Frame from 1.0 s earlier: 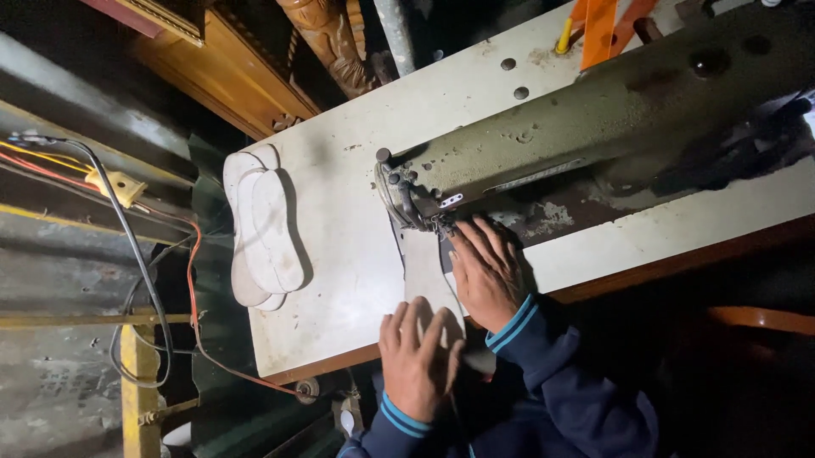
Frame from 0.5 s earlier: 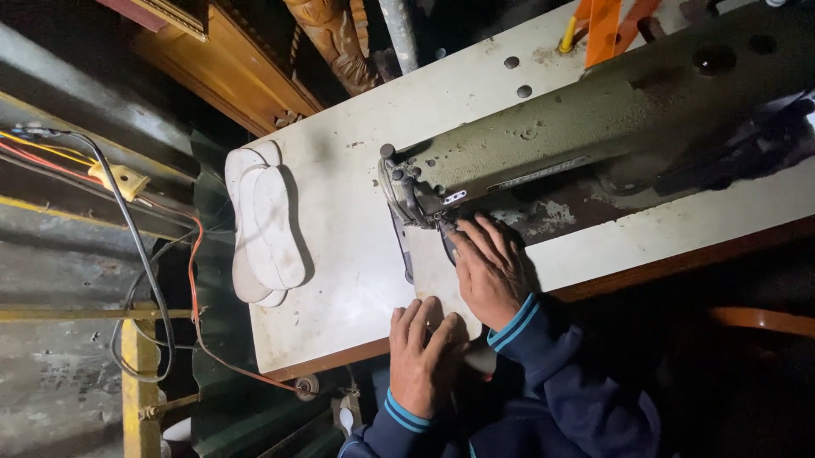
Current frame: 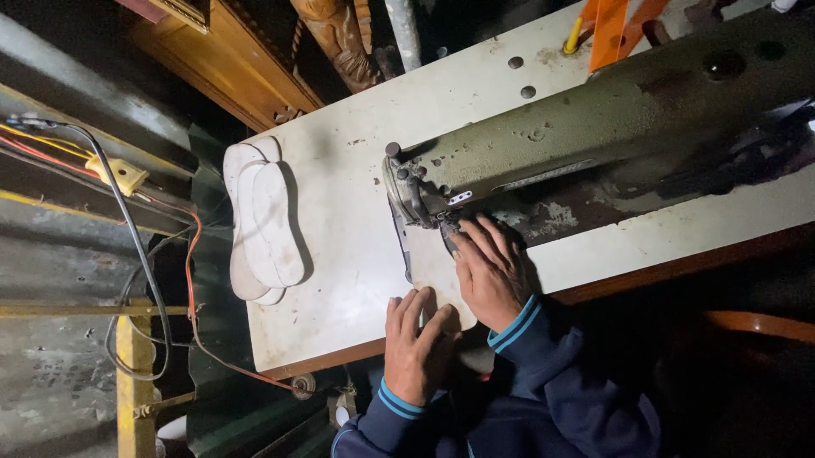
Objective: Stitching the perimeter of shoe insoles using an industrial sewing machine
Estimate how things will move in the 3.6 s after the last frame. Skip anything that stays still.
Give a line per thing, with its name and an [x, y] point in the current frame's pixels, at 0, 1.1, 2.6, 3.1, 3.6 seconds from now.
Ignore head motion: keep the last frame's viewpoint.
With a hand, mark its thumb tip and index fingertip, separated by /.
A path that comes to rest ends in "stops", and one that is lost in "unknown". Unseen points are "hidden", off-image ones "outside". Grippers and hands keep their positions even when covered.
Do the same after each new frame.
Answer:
beige shoe insole: [434, 271] [432, 258] [428, 235] [423, 223] [421, 206]
left hand: [456, 330]/[449, 307] [457, 308]/[448, 292] [436, 281]/[428, 265] [428, 271]/[419, 256] [425, 262]/[413, 246]

